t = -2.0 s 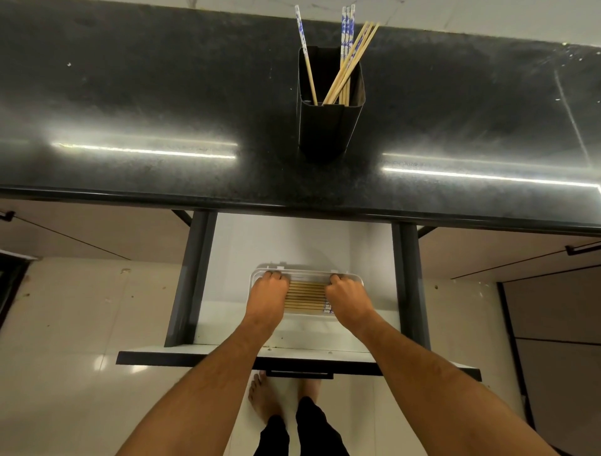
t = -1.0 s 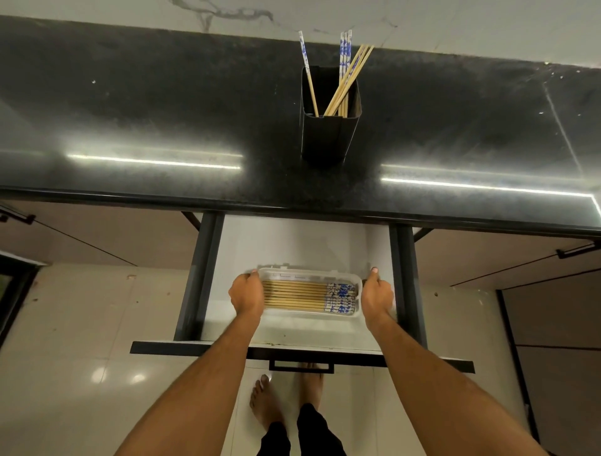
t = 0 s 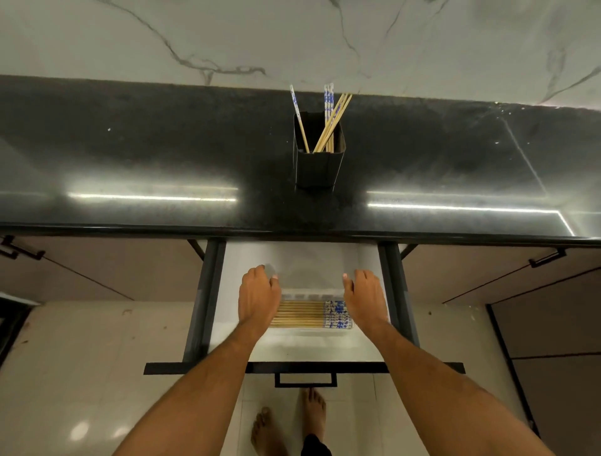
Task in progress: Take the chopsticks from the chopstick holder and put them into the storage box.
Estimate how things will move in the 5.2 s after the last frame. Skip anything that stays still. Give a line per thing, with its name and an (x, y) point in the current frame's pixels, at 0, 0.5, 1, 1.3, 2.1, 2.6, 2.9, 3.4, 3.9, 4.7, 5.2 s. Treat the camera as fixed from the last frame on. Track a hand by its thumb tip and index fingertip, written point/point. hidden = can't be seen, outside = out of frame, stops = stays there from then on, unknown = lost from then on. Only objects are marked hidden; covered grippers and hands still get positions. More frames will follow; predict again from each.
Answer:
larger bunch of wooden chopsticks with blue-white ends: (331, 124) (331, 124) (331, 124) (331, 124) (323, 130) (318, 126) (312, 125) (310, 126) (311, 122) (316, 43) (308, 67)
left hand: (274, 275)/(266, 269) (293, 198)/(283, 183) (314, 116)/(309, 112) (310, 104)/(302, 98) (299, 98)/(300, 103) (304, 105)/(308, 110) (308, 109)/(312, 113) (299, 113)/(306, 116) (306, 105)/(309, 110) (313, 61)/(320, 75) (304, 89)/(309, 100)
right hand: (344, 276)/(349, 282) (350, 207)/(362, 195) (342, 115)/(349, 107) (338, 98)/(345, 90) (339, 101)/(334, 95) (326, 96)/(325, 82) (314, 97)/(318, 81) (308, 98)/(312, 88) (309, 93)/(311, 85) (326, 18)/(325, 8) (326, 12)/(329, 13)

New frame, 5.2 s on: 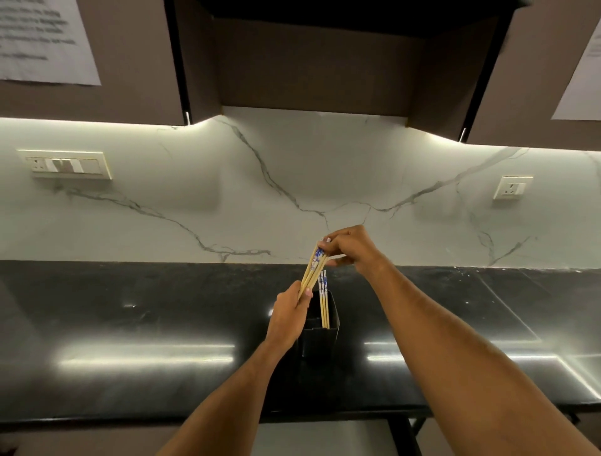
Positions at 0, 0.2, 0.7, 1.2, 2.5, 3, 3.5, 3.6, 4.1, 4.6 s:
larger bunch of wooden chopsticks with blue-white ends: (311, 276) (313, 279) (297, 284) (301, 270) (300, 266) (304, 264) (302, 269) (301, 271) (312, 302) (320, 373)
left hand: (308, 290)/(312, 296) (307, 299)/(311, 305) (293, 284)/(303, 288) (297, 261)/(302, 257) (307, 263)/(307, 258) (311, 264)/(314, 257) (310, 270)/(313, 262) (310, 271)/(314, 263) (313, 318)/(318, 303) (300, 378)/(302, 377)
right hand: (321, 246)/(323, 246) (330, 241)/(331, 238) (379, 216)/(384, 211) (345, 263)/(347, 266) (349, 263)/(335, 276) (326, 289)/(324, 288) (323, 297)/(322, 295) (324, 298)/(323, 295) (349, 320)/(348, 318) (354, 374)/(354, 376)

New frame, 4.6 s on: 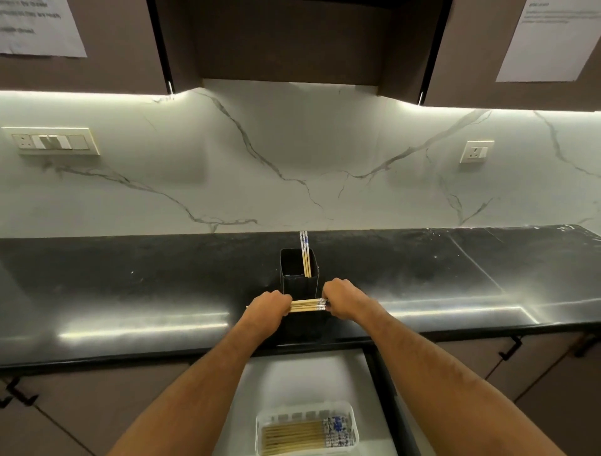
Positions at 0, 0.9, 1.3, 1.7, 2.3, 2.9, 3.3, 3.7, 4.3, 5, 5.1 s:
larger bunch of wooden chopsticks with blue-white ends: (300, 306) (306, 420) (308, 428) (308, 429) (307, 431) hidden hidden hidden hidden hidden hidden
left hand: (284, 311)/(286, 310) (281, 424)/(292, 420) (288, 435)/(292, 439) (284, 432)/(290, 436) (284, 419)/(288, 417) (252, 423)/(258, 436) (254, 427)/(258, 436) (268, 395)/(264, 398) (292, 291)/(281, 274) (305, 244)/(303, 232) (303, 244)/(301, 231)
right hand: (328, 304)/(328, 306) (335, 419)/(327, 417) (339, 428)/(331, 426) (337, 427)/(329, 426) (330, 414)/(329, 414) (356, 400)/(351, 414) (353, 403)/(349, 417) (331, 383)/(339, 384) (318, 295)/(328, 276) (306, 236)/(309, 228) (306, 236)/(309, 227)

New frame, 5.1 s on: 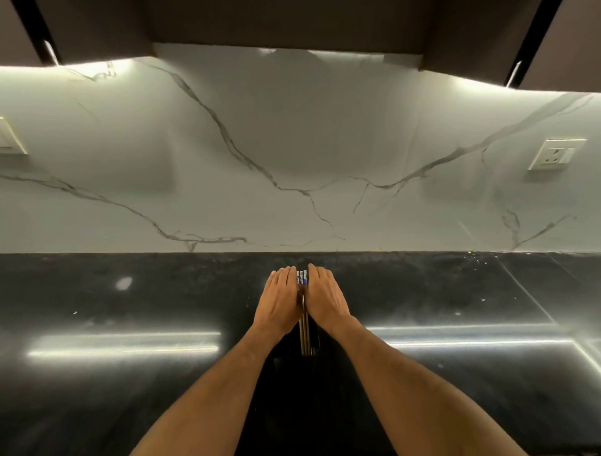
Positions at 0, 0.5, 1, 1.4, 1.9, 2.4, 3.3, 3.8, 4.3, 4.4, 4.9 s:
smaller bunch of wooden chopsticks with blue-white ends: (304, 311) (303, 310) (302, 288) (304, 289) (301, 390) (314, 435) outside outside outside outside outside
left hand: (299, 295)/(297, 273) (297, 288)/(295, 272) (301, 275)/(307, 273) (306, 277)/(316, 282) (312, 351)/(320, 353) (312, 417)/(315, 412) outside outside outside outside outside
right hand: (304, 282)/(310, 267) (303, 287)/(298, 284) (303, 257)/(307, 249) (313, 248)/(322, 217) (317, 320)/(335, 276) (352, 368)/(361, 350) outside outside outside outside outside

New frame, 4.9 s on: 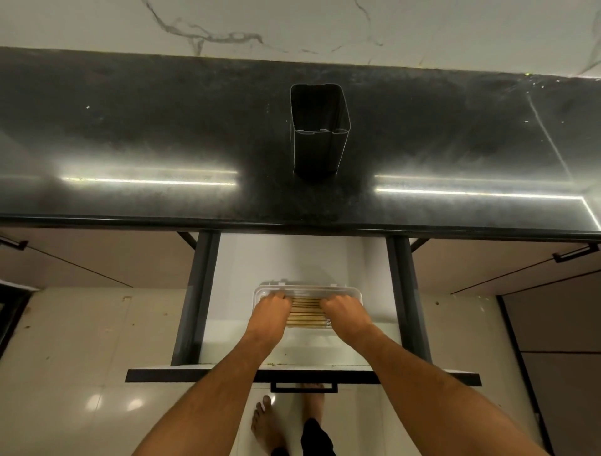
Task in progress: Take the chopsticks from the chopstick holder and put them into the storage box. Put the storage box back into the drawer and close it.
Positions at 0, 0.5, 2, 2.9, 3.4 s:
kitchen drawer with black handle: (302, 308) (302, 308) (302, 308) (302, 308) (304, 296)
left hand: (281, 307)/(291, 296) (282, 306)/(287, 298) (266, 297)/(260, 284) (285, 428)/(274, 393) (290, 418)/(294, 393)
right hand: (331, 309)/(326, 308) (329, 311)/(324, 303) (345, 294)/(355, 288) (331, 425)/(345, 389) (316, 412)/(313, 396)

